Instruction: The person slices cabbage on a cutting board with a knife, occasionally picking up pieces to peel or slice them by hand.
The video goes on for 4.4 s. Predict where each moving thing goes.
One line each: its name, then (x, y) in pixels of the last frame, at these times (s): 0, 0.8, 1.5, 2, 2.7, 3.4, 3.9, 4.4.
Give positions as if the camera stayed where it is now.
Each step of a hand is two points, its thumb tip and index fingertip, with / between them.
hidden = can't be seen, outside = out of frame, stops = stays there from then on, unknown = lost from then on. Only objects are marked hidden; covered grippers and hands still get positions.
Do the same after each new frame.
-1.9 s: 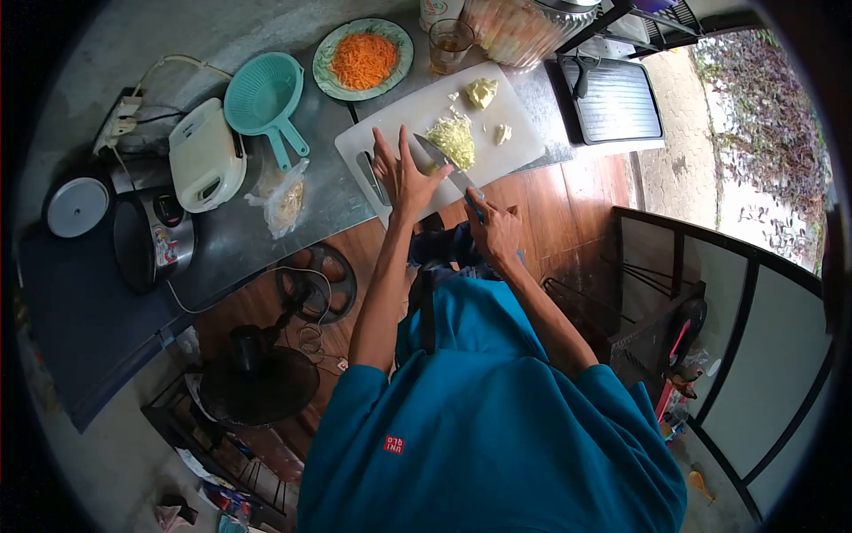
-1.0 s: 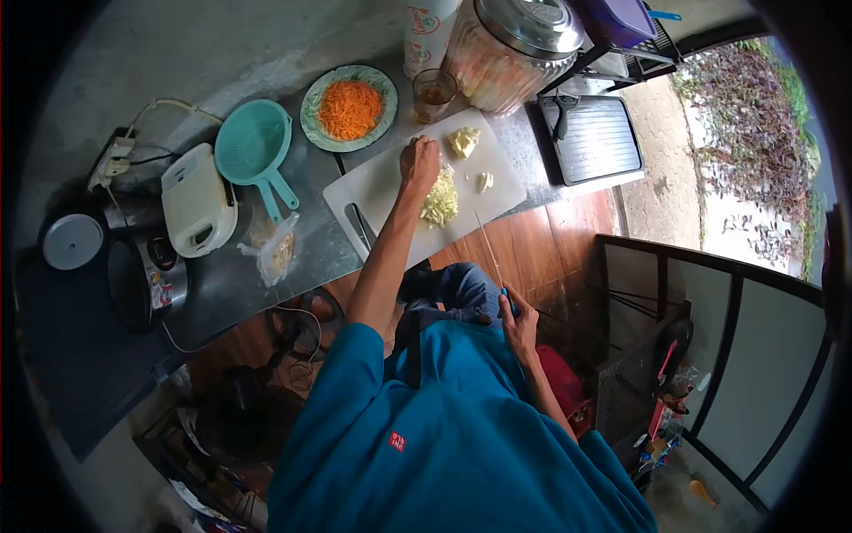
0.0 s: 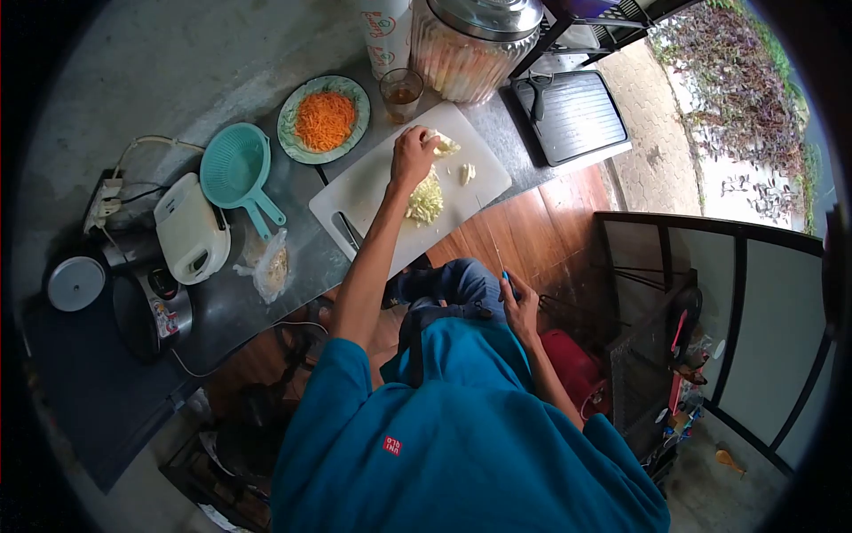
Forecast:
kitchen knife with blue handle: (502, 266) (477, 228) (422, 243) (420, 239) (423, 243) (435, 245) (433, 246) (426, 253)
cabbage wedge: (442, 144) (363, 175) (377, 224) (371, 231) (358, 236) (377, 177) stops
left hand: (438, 140)/(429, 131) (352, 174)/(349, 171) (381, 250)/(383, 235) (390, 249)/(368, 238) (350, 238)/(339, 227) (384, 229)/(369, 204) (383, 236)/(381, 230) (390, 242)/(389, 232)
right hand: (503, 280)/(506, 270) (483, 250)/(481, 243) (444, 260)/(444, 247) (443, 254)/(442, 248) (445, 259)/(445, 250) (456, 271)/(456, 262) (454, 273)/(454, 266) (443, 277)/(444, 266)

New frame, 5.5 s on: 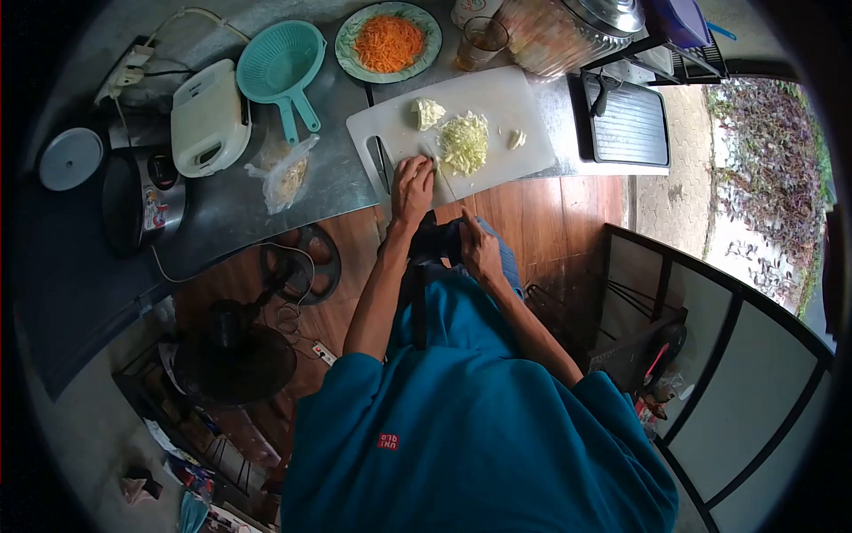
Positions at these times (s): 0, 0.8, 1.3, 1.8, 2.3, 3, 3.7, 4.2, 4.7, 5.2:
right hand: (464, 226)/(466, 207) (465, 231)/(467, 212) (458, 224)/(459, 205) (466, 227)/(468, 206) (463, 218)/(465, 202) (467, 228)/(467, 210) (465, 217)/(466, 202) (458, 209)/(458, 193) (464, 214)/(465, 197) (452, 217)/(455, 199)

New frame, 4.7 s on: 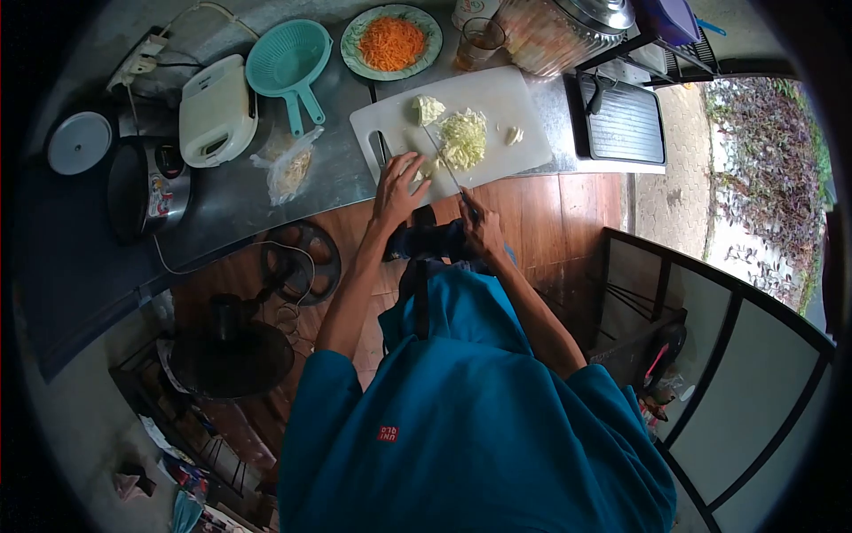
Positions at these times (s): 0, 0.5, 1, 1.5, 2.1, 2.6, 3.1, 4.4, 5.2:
kitchen knife with blue handle: (454, 179) (444, 184) (450, 184) (440, 180) (445, 182) (436, 179) (441, 181) (448, 174) (449, 170)
right hand: (462, 206)/(463, 190) (451, 209)/(454, 193) (457, 206)/(458, 192) (449, 202)/(450, 186) (449, 207)/(453, 191) (444, 205)/(447, 190) (451, 206)/(452, 194) (457, 197)/(459, 186) (454, 195)/(456, 184)

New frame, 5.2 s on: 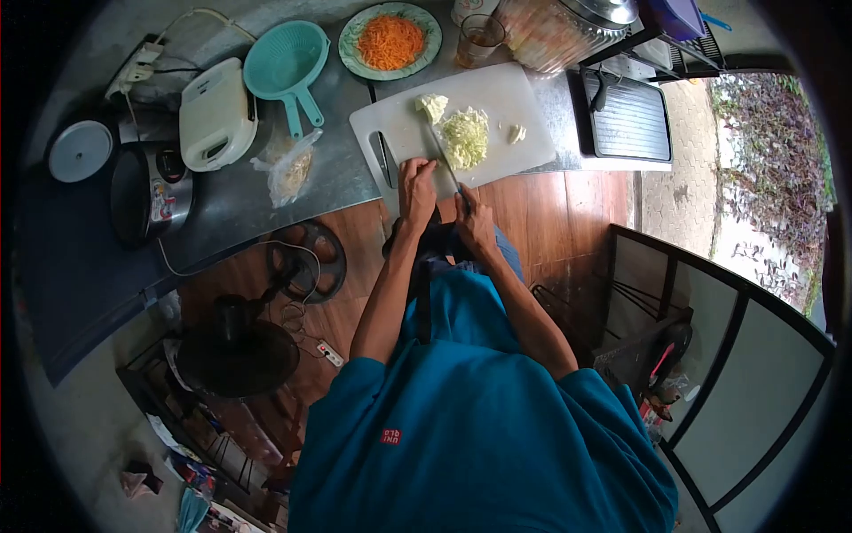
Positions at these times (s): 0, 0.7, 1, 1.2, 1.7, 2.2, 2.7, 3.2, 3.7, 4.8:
kitchen knife with blue handle: (450, 171) (446, 170) (442, 180) (440, 173) (454, 191) (462, 188) (447, 198) (453, 181) (420, 104) (411, 89)
cabbage wedge: (433, 108) (433, 108) (433, 108) (433, 108) (433, 108) (434, 107) (392, 123) (384, 153) (388, 140) (400, 126)
left hand: (429, 171)/(430, 164) (429, 165)/(420, 143) (430, 167)/(415, 141) (429, 165)/(417, 140) (425, 131)/(415, 118) (422, 109)/(436, 88) (397, 131)/(394, 129) (392, 153)/(385, 135) (376, 140)/(387, 128) (379, 124)/(397, 119)
right hand: (456, 196)/(458, 184) (455, 195)/(455, 186) (450, 202)/(451, 189) (451, 195)/(453, 183) (467, 224)/(470, 209) (471, 217)/(473, 202) (457, 223)/(459, 212) (450, 210)/(457, 202) (395, 149)/(418, 133) (402, 117)/(408, 108)

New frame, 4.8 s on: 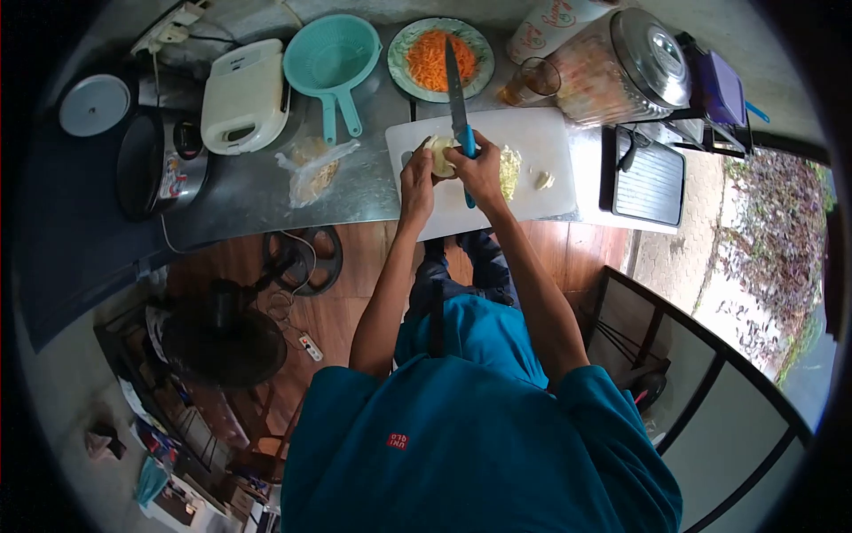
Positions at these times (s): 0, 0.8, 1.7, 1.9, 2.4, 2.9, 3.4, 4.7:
kitchen knife with blue handle: (461, 123) (469, 109) (481, 139) (479, 143) (472, 167) (468, 185) (462, 213) (470, 220)
cabbage wedge: (441, 156) (415, 167) (444, 167) (439, 165) (425, 192) (436, 179) (450, 188) (449, 191)
left hand: (422, 151)/(439, 147) (419, 162)/(411, 150) (418, 177)/(406, 152) (419, 165)/(430, 159) (416, 183)/(416, 179) (430, 173)/(424, 180) (446, 179)/(438, 182) (438, 183)/(434, 184)
right hand: (447, 151)/(453, 140) (464, 140)/(463, 128) (451, 164)/(465, 164) (448, 177)/(461, 170) (463, 187)/(476, 173) (465, 202)/(471, 189) (466, 240)/(471, 226) (485, 247)/(480, 233)

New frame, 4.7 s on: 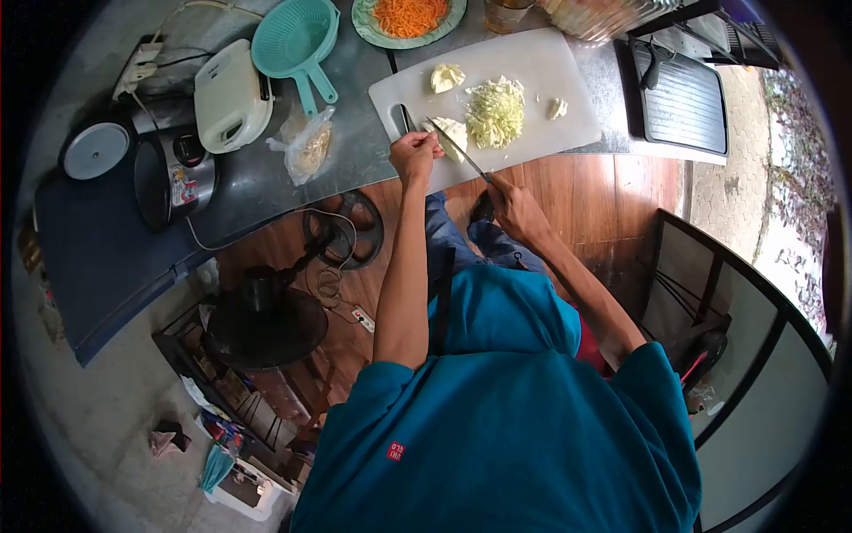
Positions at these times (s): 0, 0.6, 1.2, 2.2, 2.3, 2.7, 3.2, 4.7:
kitchen knife with blue handle: (473, 164) (473, 163) (477, 174) (472, 176) (472, 175) (475, 178) (465, 161) (465, 113)
cabbage wedge: (450, 137) (449, 137) (445, 131) (446, 132) (444, 132) (445, 134) (448, 134) (395, 158)
left hand: (436, 131)/(432, 133) (435, 132)/(431, 134) (431, 125)/(427, 127) (432, 129)/(431, 131) (432, 128)/(432, 132) (429, 129)/(428, 133) (430, 129)/(429, 132) (382, 154)/(387, 150)
right hand: (494, 191)/(488, 177) (491, 187)/(488, 173) (495, 204)/(496, 192) (492, 209)/(491, 195) (490, 207)/(489, 193) (494, 208)/(492, 196) (483, 189)/(481, 173) (467, 124)/(458, 101)

